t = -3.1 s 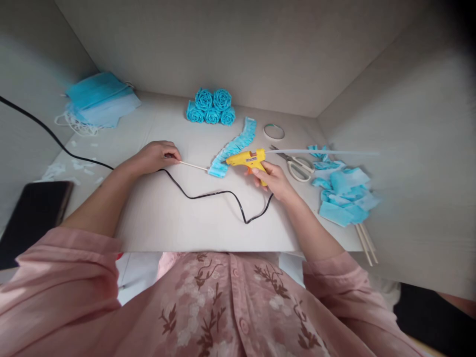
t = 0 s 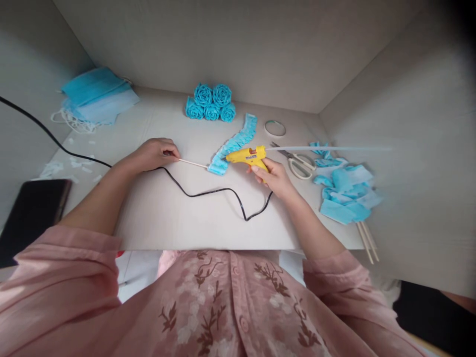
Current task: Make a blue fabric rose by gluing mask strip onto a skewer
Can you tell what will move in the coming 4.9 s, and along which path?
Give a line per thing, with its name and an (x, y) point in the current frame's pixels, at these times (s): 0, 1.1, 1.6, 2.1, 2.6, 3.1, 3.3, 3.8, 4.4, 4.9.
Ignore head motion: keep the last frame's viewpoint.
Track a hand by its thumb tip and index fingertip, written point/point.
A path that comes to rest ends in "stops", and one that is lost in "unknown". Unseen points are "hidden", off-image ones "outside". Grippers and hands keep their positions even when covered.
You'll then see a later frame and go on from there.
yellow hot glue gun: (251, 156) (251, 156) (250, 161) (268, 149) (270, 147) (262, 151) (260, 152) (250, 155) (245, 156) (249, 156)
right hand: (251, 166)/(248, 169) (250, 167)/(253, 171) (252, 173)/(255, 173) (270, 159)/(263, 161) (272, 158)/(265, 160) (264, 161)/(258, 163) (260, 162)/(255, 164) (250, 165)/(246, 166) (245, 166)/(244, 169) (248, 166)/(250, 171)

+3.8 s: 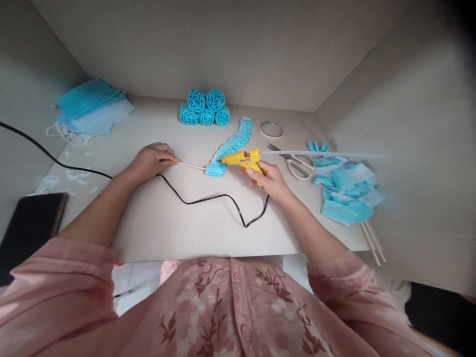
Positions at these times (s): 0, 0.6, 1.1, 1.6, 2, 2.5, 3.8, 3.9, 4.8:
yellow hot glue gun: (245, 159) (241, 160) (244, 160) (246, 161) (260, 153) (266, 147) (273, 141) (274, 141) (254, 158)
wooden skewer: (191, 166) (191, 165) (192, 165) (192, 165) (191, 164) (193, 160) (194, 155) (192, 151) (185, 169)
ruffled blue mask strip: (231, 146) (230, 146) (231, 146) (230, 146) (229, 146) (230, 146) (233, 145) (234, 144) (224, 163)
right hand: (245, 169)/(243, 170) (240, 170)/(241, 173) (244, 170)/(247, 175) (247, 173)/(250, 175) (260, 164)/(257, 167) (265, 158)/(261, 160) (272, 153)/(265, 153) (274, 152)/(266, 152) (255, 169)/(250, 169)

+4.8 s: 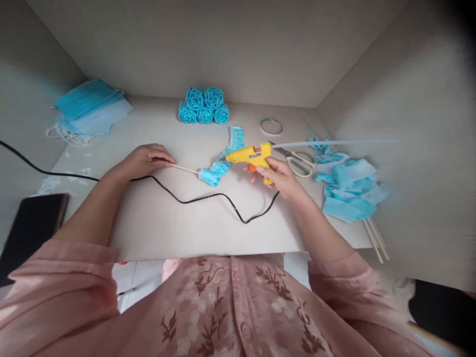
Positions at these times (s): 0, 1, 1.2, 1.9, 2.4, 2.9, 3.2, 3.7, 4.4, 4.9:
yellow hot glue gun: (253, 156) (241, 162) (242, 163) (243, 162) (245, 164) (253, 165) (256, 156) (248, 158) (248, 159) (250, 162)
right hand: (254, 167)/(249, 167) (242, 172)/(242, 177) (242, 172)/(242, 178) (244, 172)/(246, 176) (246, 175)/(249, 178) (255, 176)/(251, 173) (257, 165)/(253, 168) (250, 169)/(250, 175) (249, 170)/(253, 174) (250, 173)/(255, 175)

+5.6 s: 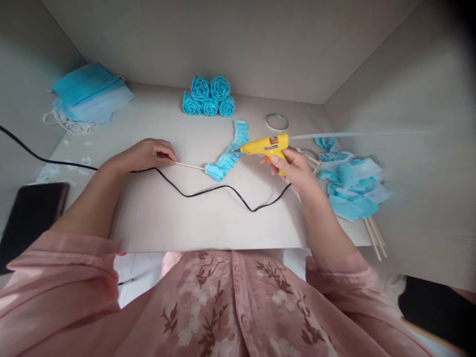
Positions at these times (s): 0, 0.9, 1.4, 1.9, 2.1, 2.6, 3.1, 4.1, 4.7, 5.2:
yellow hot glue gun: (269, 147) (264, 147) (266, 145) (266, 144) (267, 144) (279, 134) (282, 143) (277, 148) stops
wooden skewer: (190, 166) (190, 163) (196, 160) (194, 160) (196, 162) (193, 158) (192, 156) (193, 162) stops
ruffled blue mask strip: (231, 154) (230, 155) (234, 156) (232, 158) (233, 158) (235, 156) (234, 155) (226, 169) (228, 170) (230, 174)
left hand: (175, 162)/(174, 165) (178, 156)/(179, 161) (185, 154)/(183, 158) (182, 151)/(182, 156) (184, 152)/(184, 157) (182, 150)/(180, 153) (179, 149)/(178, 151) (182, 151)/(180, 155) stops
right hand: (269, 156)/(264, 160) (264, 155)/(261, 158) (266, 154)/(263, 158) (267, 153)/(263, 160) (267, 152)/(264, 158) (281, 140)/(273, 145) (284, 143)/(281, 149) (222, 159)/(220, 162) (220, 162)/(220, 168) (221, 167)/(222, 172)

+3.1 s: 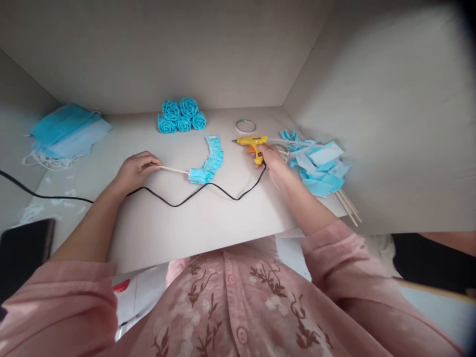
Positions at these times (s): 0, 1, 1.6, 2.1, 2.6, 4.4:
ruffled blue mask strip: (213, 162) (208, 175) (209, 176) (212, 179) (205, 178) (208, 162)
right hand: (254, 143)/(253, 149) (203, 167)/(201, 171) (201, 170)/(203, 176) (203, 175)/(205, 179) (196, 172)/(198, 176) unknown

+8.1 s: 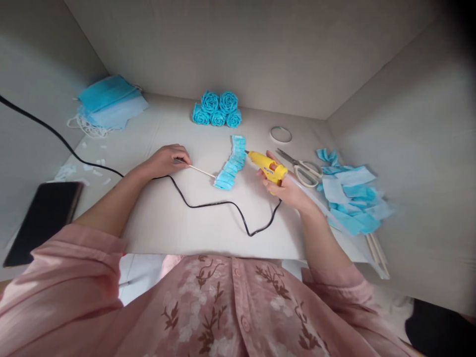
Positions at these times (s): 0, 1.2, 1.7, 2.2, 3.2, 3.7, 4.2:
yellow hot glue gun: hidden (258, 120) (249, 123) (265, 107) (277, 155) (261, 165) (257, 166)
ruffled blue mask strip: (234, 165) (236, 162) (236, 163) (237, 149) (234, 155) stops

